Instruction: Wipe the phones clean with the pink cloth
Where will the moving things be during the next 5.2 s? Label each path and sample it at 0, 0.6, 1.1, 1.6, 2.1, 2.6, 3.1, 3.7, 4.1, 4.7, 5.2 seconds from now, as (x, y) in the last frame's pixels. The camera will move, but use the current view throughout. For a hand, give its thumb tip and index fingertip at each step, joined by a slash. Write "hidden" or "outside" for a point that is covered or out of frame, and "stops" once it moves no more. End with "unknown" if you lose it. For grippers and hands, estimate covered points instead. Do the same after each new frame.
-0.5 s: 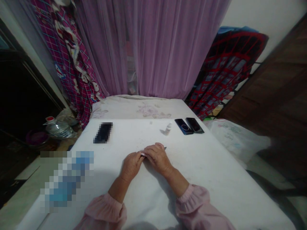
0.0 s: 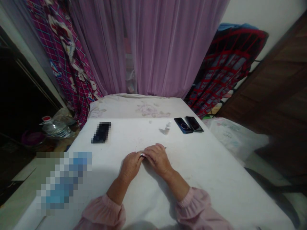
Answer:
small pink cloth: (143, 154) (161, 154) (168, 151) (165, 151) (165, 154) (161, 150) (169, 152) (152, 149) (142, 143) (171, 154) (167, 143)
left hand: (142, 156)/(144, 156) (144, 163)/(147, 160) (144, 164)/(148, 161) (149, 170)/(150, 161) (153, 168)/(150, 155) (153, 166)/(151, 155) (136, 152)/(146, 152) (146, 160)/(147, 153) (145, 159)/(148, 152) (147, 158)/(153, 148) (152, 159)/(148, 147)
right hand: (146, 154)/(143, 153) (160, 156)/(158, 155) (169, 154)/(166, 152) (166, 153)/(164, 152) (166, 154)/(164, 153) (162, 150)/(160, 150) (170, 151)/(167, 151) (153, 149)/(150, 149) (143, 142)/(141, 142) (170, 151)/(169, 151) (166, 141)/(164, 141)

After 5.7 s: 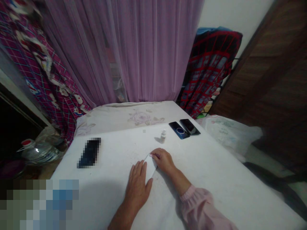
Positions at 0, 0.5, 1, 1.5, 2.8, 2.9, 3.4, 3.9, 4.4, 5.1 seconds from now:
small pink cloth: (152, 155) (156, 158) (158, 160) (155, 158) (155, 162) (154, 160) (155, 161) (154, 162) (153, 158) (152, 158)
left hand: (148, 178)/(146, 163) (148, 178)/(147, 163) (148, 178)/(147, 163) (148, 178)/(147, 163) (149, 178)/(148, 163) (149, 178)/(148, 163) (149, 179)/(148, 164) (149, 178)/(148, 163) (149, 178)/(148, 163) (142, 180)/(140, 166)
right hand: (153, 155)/(150, 156) (157, 158)/(153, 158) (158, 159)/(155, 159) (155, 157)/(152, 158) (156, 162)/(153, 163) (156, 161)/(154, 162) (156, 162)/(153, 158) (155, 162)/(152, 160) (154, 160)/(151, 159) (154, 159)/(150, 158)

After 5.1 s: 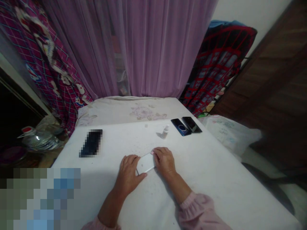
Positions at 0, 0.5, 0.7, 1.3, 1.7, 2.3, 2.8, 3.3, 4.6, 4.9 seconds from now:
small pink cloth: (153, 152) (154, 152) (149, 155) (149, 157) (153, 156) (148, 159) (150, 159) (153, 160) (150, 168) (159, 163)
right hand: (155, 154)/(151, 153) (157, 153)/(153, 152) (151, 156)/(148, 155) (152, 158)/(148, 156) (154, 158)/(150, 157) (151, 161)/(147, 160) (152, 162)/(148, 160) (155, 162)/(150, 160) (150, 170)/(147, 169) (160, 164)/(156, 163)

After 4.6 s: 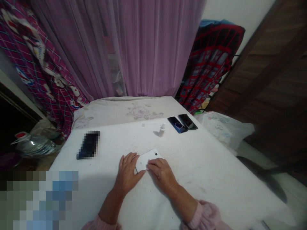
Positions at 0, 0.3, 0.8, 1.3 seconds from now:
small pink cloth: (148, 166) (156, 161) (153, 161) (156, 158)
right hand: (148, 168)/(146, 167) (158, 162)/(154, 161) (155, 163)/(151, 162) (159, 159)/(154, 159)

